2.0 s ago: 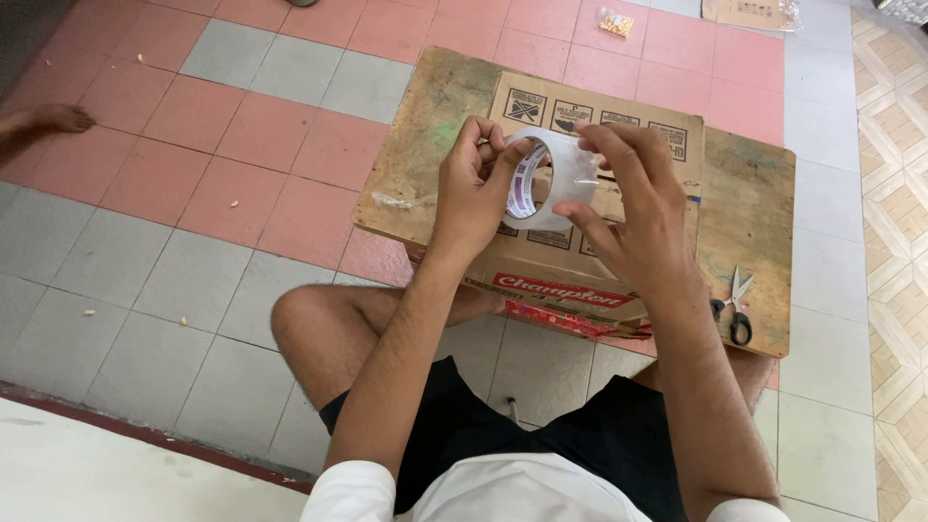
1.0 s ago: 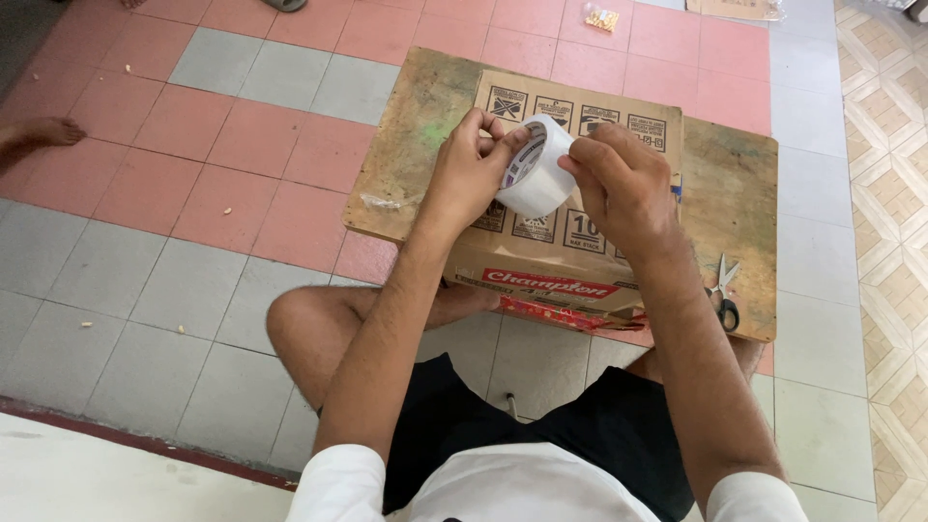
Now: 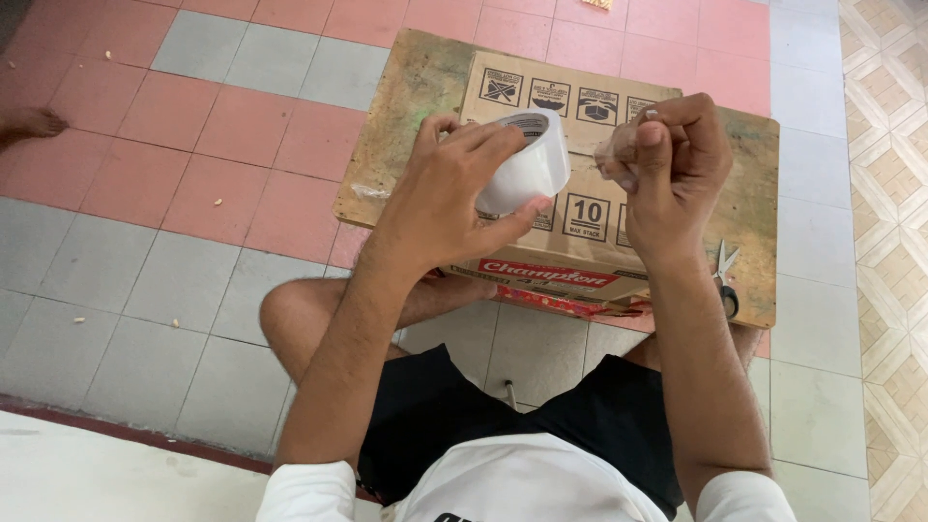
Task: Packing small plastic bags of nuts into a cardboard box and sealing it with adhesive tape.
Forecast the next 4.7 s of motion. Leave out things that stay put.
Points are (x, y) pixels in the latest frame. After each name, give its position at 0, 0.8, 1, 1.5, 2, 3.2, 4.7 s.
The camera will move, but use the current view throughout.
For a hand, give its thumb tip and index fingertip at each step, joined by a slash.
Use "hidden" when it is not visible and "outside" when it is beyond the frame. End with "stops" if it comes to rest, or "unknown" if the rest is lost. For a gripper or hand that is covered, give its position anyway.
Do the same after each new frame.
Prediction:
roll of clear adhesive tape: (523, 161) (517, 158) (514, 158) (521, 183) (514, 171) (558, 175) (568, 193)
left hand: (543, 206)/(523, 155) (553, 186)/(517, 130) (552, 189)/(513, 134) (539, 223)/(533, 153) (530, 199)/(521, 140) (598, 211)/(573, 105) (527, 151)/(537, 148)
right hand: (653, 125)/(648, 136) (704, 144)/(679, 148) (703, 134)/(685, 140) (752, 107)/(729, 115) (742, 123)/(720, 134) (827, 121)/(806, 160) (622, 197)/(613, 164)

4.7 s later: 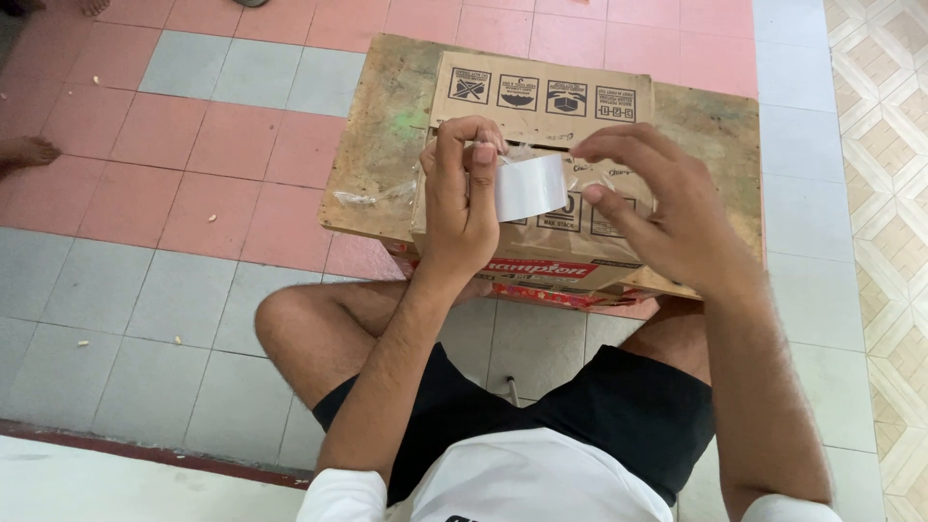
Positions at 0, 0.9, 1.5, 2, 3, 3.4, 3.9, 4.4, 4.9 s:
roll of clear adhesive tape: (528, 187) (539, 224) (527, 190) (469, 176) (355, 130) (357, 289) (428, 305) (507, 274) (587, 219)
left hand: (483, 148)/(496, 144) (528, 177)/(542, 134) (498, 158)/(519, 110) (404, 154)/(413, 111) (340, 101)/(363, 83) (397, 263)/(393, 248) (440, 198)/(463, 178) (473, 132)/(483, 119) (347, 115)/(377, 132)
right hand: (583, 188)/(574, 155) (723, 24)/(706, 17) (596, 192)/(568, 138) (543, 190)/(505, 132) (490, 75)/(483, 105) (380, 141)/(426, 165) (421, 113)/outside (452, 299)/(544, 244) (605, 217)/(618, 199)

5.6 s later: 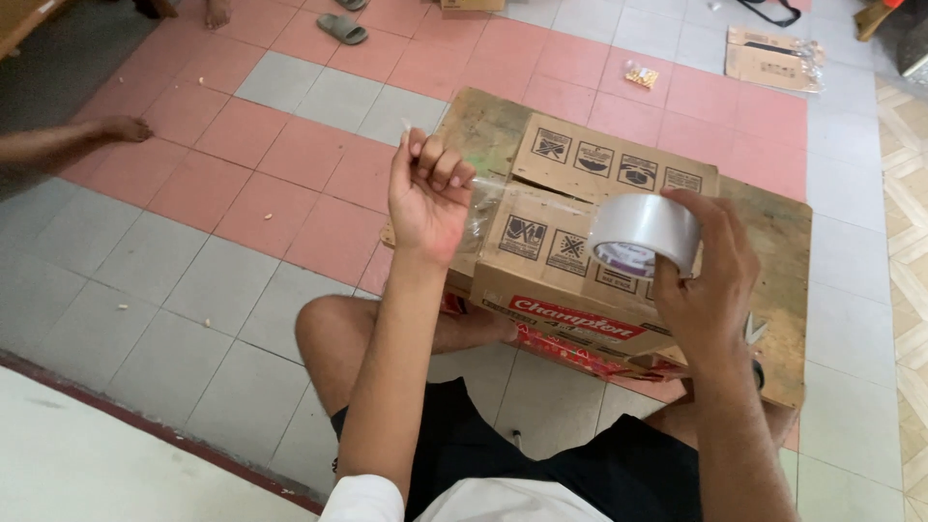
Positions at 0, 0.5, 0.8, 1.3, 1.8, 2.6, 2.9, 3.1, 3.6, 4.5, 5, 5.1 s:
roll of clear adhesive tape: (644, 236) (634, 165) (611, 159) (621, 169) (627, 176) (640, 188) (647, 191) (641, 194) (647, 194) (662, 201) (721, 225) (722, 225)
brown Champion cardboard box: (597, 229) (597, 229) (597, 229) (597, 229) (597, 229) (597, 229) (597, 229) (597, 229) (597, 229) (597, 229) (623, 242) (622, 243)
left hand: (407, 135)/(415, 160) (366, 100)/(383, 123) (488, 161)/(483, 126) (486, 203)/(471, 131) (467, 173)/(468, 176) (460, 188)/(466, 182) (482, 207)/(504, 199) (490, 216)/(506, 208) (477, 189)/(469, 173) (580, 234)/(519, 168) (579, 237)/(550, 216) (578, 238)/(552, 220)
right hand: (671, 240)/(676, 190) (662, 174)/(665, 107) (632, 172)/(626, 109) (663, 183)/(620, 126) (643, 174)/(617, 125) (681, 183)/(631, 135) (675, 185)/(632, 141) (666, 197)/(624, 152) (666, 203)/(632, 156) (694, 222)/(684, 152) (754, 253)/(753, 179) (753, 252)/(761, 180)

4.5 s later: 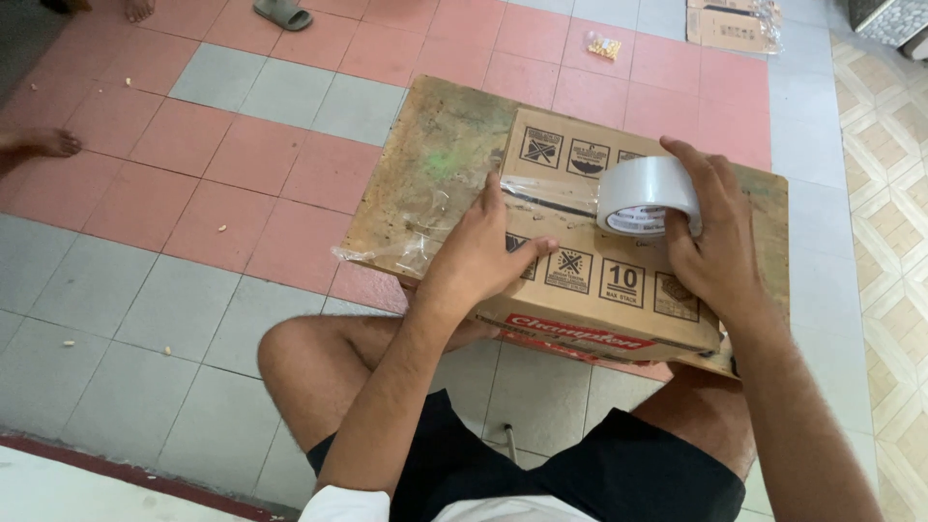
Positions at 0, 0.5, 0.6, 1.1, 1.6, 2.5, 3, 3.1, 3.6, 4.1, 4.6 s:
roll of clear adhesive tape: (647, 197) (715, 223) (717, 223) (729, 240) (769, 276) (759, 300) (741, 291) (733, 288) (729, 298) (746, 302) (752, 281)
left hand: (560, 241)/(486, 168) (560, 248)/(525, 221) (559, 249)/(527, 226) (556, 239)/(515, 229) (557, 234)/(527, 220) (561, 230)/(534, 227) (569, 237)/(531, 232) (566, 236)/(532, 231) (575, 240)/(531, 225) (578, 237)/(535, 222) (578, 228)/(527, 221)
right hand: (683, 217)/(669, 142) (752, 250)/(750, 171) (751, 250)/(759, 171) (755, 243)/(768, 196) (814, 310)/(782, 225) (794, 319)/(765, 257) (761, 318)/(763, 253) (744, 321)/(751, 256) (714, 316)/(739, 256) (710, 304)/(756, 266) (686, 273)/(734, 236)

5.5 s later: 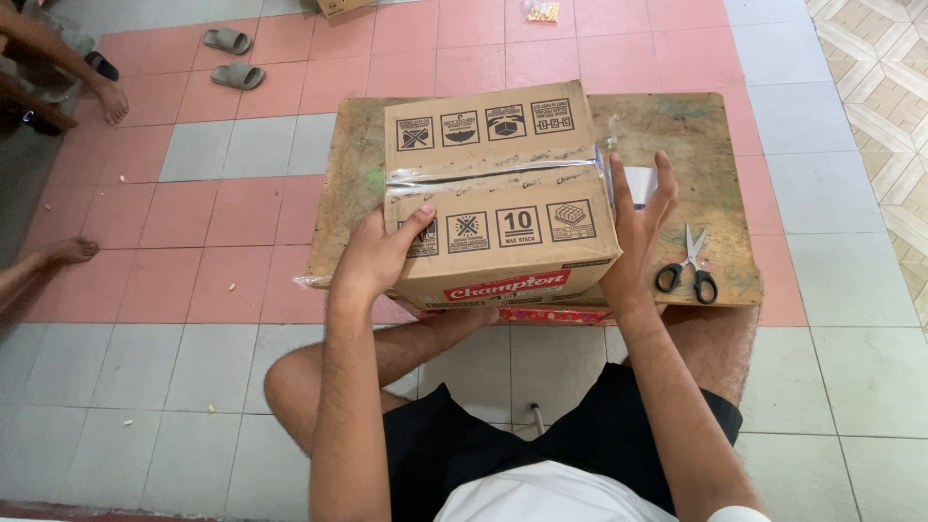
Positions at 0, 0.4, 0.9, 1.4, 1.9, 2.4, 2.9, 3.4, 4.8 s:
black-handled scissors: (690, 265) (690, 265) (690, 265) (690, 265) (690, 265) (690, 265) (689, 271) (626, 260) (606, 225)
left hand: (448, 200)/(422, 210) (451, 200)/(424, 211) (448, 198)/(426, 208) (492, 168)/(434, 106) (661, 179)/(634, 172) (617, 181)/(634, 172) (618, 183)/(633, 172) stops
right hand: (589, 201)/(607, 153) (599, 198)/(594, 154) (599, 208)/(601, 159) (601, 215)/(609, 172) (581, 236)/(608, 175) (658, 252)/(672, 220) (690, 289)/(712, 286) (626, 284)/(654, 278) (605, 244)/(634, 249)

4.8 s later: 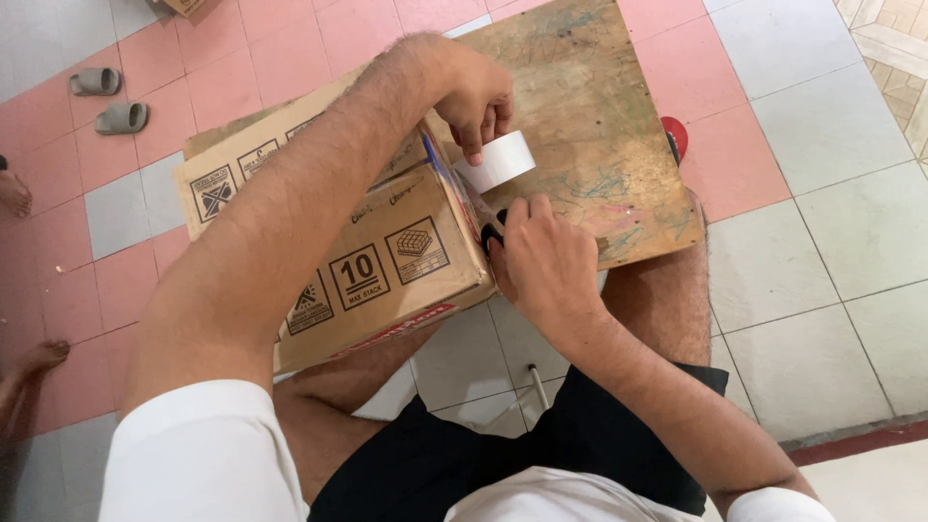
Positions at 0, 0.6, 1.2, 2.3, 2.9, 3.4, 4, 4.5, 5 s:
roll of clear adhesive tape: (496, 162) outside (79, 149) (491, 143) (475, 200) stops
brown Champion cardboard box: (334, 225) (334, 225) (296, 247) (275, 266) (265, 282) (247, 297) (312, 306) (350, 335) (381, 397)
black-handled scissors: (484, 218) (541, 205) (533, 222) stops
left hand: (474, 166)/(494, 147) (442, 22)/outside (157, 217)/(96, 158) (184, 341)/(139, 300) (250, 455)/(194, 310) (162, 409)/(204, 318) (227, 405)/(280, 336) (258, 419)/(285, 357) (268, 473)/(292, 385)
right hand: (492, 239)/(524, 236) (562, 214)/(569, 221) (365, 278)/(369, 199) (483, 180)/(515, 94) (415, 264)/(417, 209) (315, 336)/(393, 230) (419, 364)/(429, 264) (483, 409)/(495, 292) (509, 472)/(494, 319)

